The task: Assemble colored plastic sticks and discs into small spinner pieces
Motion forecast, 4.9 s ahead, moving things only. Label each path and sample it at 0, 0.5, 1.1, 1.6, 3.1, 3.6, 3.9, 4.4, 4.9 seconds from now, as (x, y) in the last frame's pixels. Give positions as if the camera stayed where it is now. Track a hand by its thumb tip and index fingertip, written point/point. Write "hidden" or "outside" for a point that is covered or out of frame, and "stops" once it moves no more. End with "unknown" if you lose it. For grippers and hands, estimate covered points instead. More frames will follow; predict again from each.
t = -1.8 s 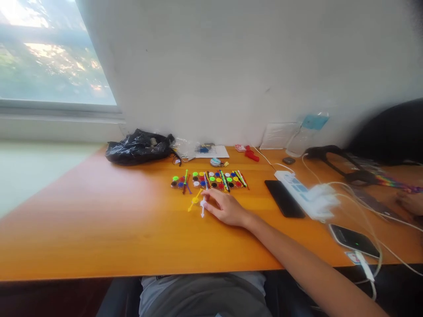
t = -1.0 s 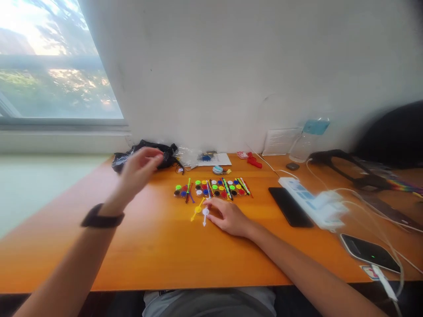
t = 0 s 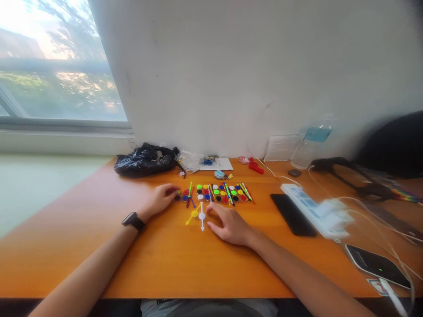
white plastic spinner: (202, 216) (200, 215) (172, 217) stops
yellow plastic spinner: (194, 214) (193, 213) (175, 210) stops
green plastic disc: (178, 192) hidden hidden hidden (220, 226) (209, 216) stops
green plastic stick: (190, 189) (190, 189) (191, 185) (194, 180) (228, 196) (220, 194) (217, 196) (211, 208) (211, 211)
left hand: (179, 191)/(181, 190) (176, 184)/(179, 185) (191, 189)/(188, 191) (194, 183)/(192, 188) (219, 231)/(227, 230) (211, 217)/(214, 214) (208, 213)/(206, 214) (208, 213)/(211, 214) (208, 214)/(210, 215)
right hand: (211, 223)/(207, 217) (212, 226)/(202, 218) (215, 216)/(210, 214) (217, 208)/(212, 207) (224, 194)/(225, 194) (225, 195)/(223, 193) (223, 198)/(220, 197) (213, 210)/(211, 207) (216, 209)/(216, 212)

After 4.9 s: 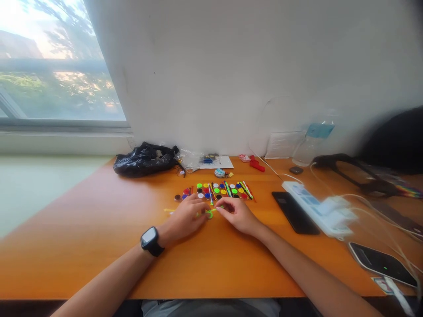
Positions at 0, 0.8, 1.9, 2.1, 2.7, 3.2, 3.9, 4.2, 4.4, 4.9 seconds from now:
green plastic stick: (211, 210) (210, 219) (212, 215) (212, 217) (210, 215) (212, 214) stops
left hand: (208, 213)/(210, 214) (213, 221)/(208, 221) (213, 219)/(209, 221) (213, 220)/(209, 221) (212, 220)/(210, 220) stops
right hand: (216, 208)/(216, 211) (218, 214)/(223, 219) (217, 216)/(219, 219) (217, 216)/(218, 220) (216, 214)/(215, 217) (215, 214)/(213, 216) (216, 214)/(216, 219) (217, 215)/(219, 222) stops

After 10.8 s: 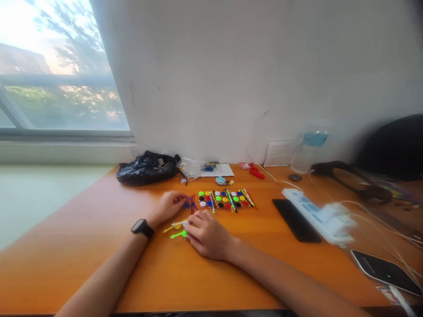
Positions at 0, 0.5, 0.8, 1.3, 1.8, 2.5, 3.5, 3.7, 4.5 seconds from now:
red plastic disc: (186, 200) (185, 199) (185, 198) (185, 198) (184, 198) (220, 222) (217, 226) stops
red plastic stick: (192, 205) (192, 205) (192, 205) (190, 203) (193, 195) (248, 198) (219, 212) (218, 210) (217, 220)
left hand: (188, 199)/(190, 200) (186, 196)/(187, 198) (185, 194)/(185, 197) (185, 195)/(186, 199) (185, 195)/(186, 197) (217, 221)/(219, 225) (214, 214)/(215, 214) (211, 212)/(212, 215) (210, 220)/(212, 225)
right hand: (188, 236)/(188, 233) (198, 209)/(198, 212) (197, 199)/(197, 203) (191, 202)/(192, 205) (198, 193)/(198, 195) (241, 193)/(242, 196) (225, 214)/(223, 215) (225, 212)/(222, 211) (223, 220)/(226, 221)

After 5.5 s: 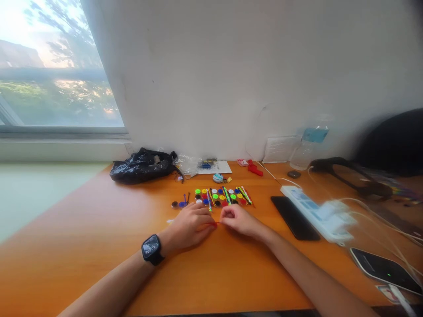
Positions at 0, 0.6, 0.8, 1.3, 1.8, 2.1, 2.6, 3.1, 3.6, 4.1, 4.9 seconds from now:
red plastic disc: (215, 225) (215, 224) (214, 225) (215, 224) (213, 223) (213, 223) (213, 223) (214, 224) (213, 224) (212, 223) (210, 201)
red plastic stick: (216, 222) (216, 221) (216, 222) (216, 221) (213, 223) (213, 223) (214, 222) (213, 222) (212, 222) (211, 221) (211, 200)
left hand: (215, 225)/(211, 230) (214, 224)/(211, 229) (214, 225)/(211, 229) (213, 225)/(210, 233) (209, 212)/(210, 209) (195, 195)/(197, 198) (198, 198)/(197, 206) (195, 195)/(189, 209) (180, 186)/(177, 197) (206, 220)/(205, 219) (207, 201)/(212, 197)
right hand: (221, 222)/(223, 223) (222, 220)/(225, 221) (222, 220)/(225, 220) (220, 222)/(225, 222) (224, 202)/(226, 207) (221, 207)/(220, 213) (224, 202)/(222, 210) (219, 224)/(221, 226) (220, 225)/(218, 226) (218, 222)/(212, 219) (222, 203)/(220, 202)

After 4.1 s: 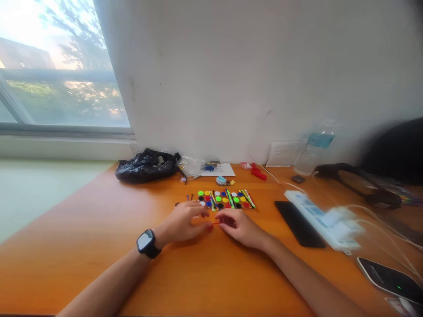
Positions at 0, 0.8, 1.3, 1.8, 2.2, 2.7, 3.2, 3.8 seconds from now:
red plastic disc: (215, 225) (215, 203) (210, 207) (208, 202) (202, 198) (199, 191) (196, 188) (195, 187)
red plastic stick: (215, 224) (215, 202) (210, 207) (208, 204) (203, 198) (200, 191) (197, 188) (196, 186)
left hand: (210, 222)/(208, 221) (211, 203)/(216, 199) (213, 206)/(214, 208) (210, 200)/(210, 202) (202, 196)/(204, 196) (197, 196)/(196, 190) (194, 193)/(193, 187) (194, 190)/(195, 187)
right hand: (221, 225)/(216, 221) (226, 205)/(223, 204) (227, 205)/(223, 197) (243, 191)/(222, 196) (245, 187)/(231, 195) stops

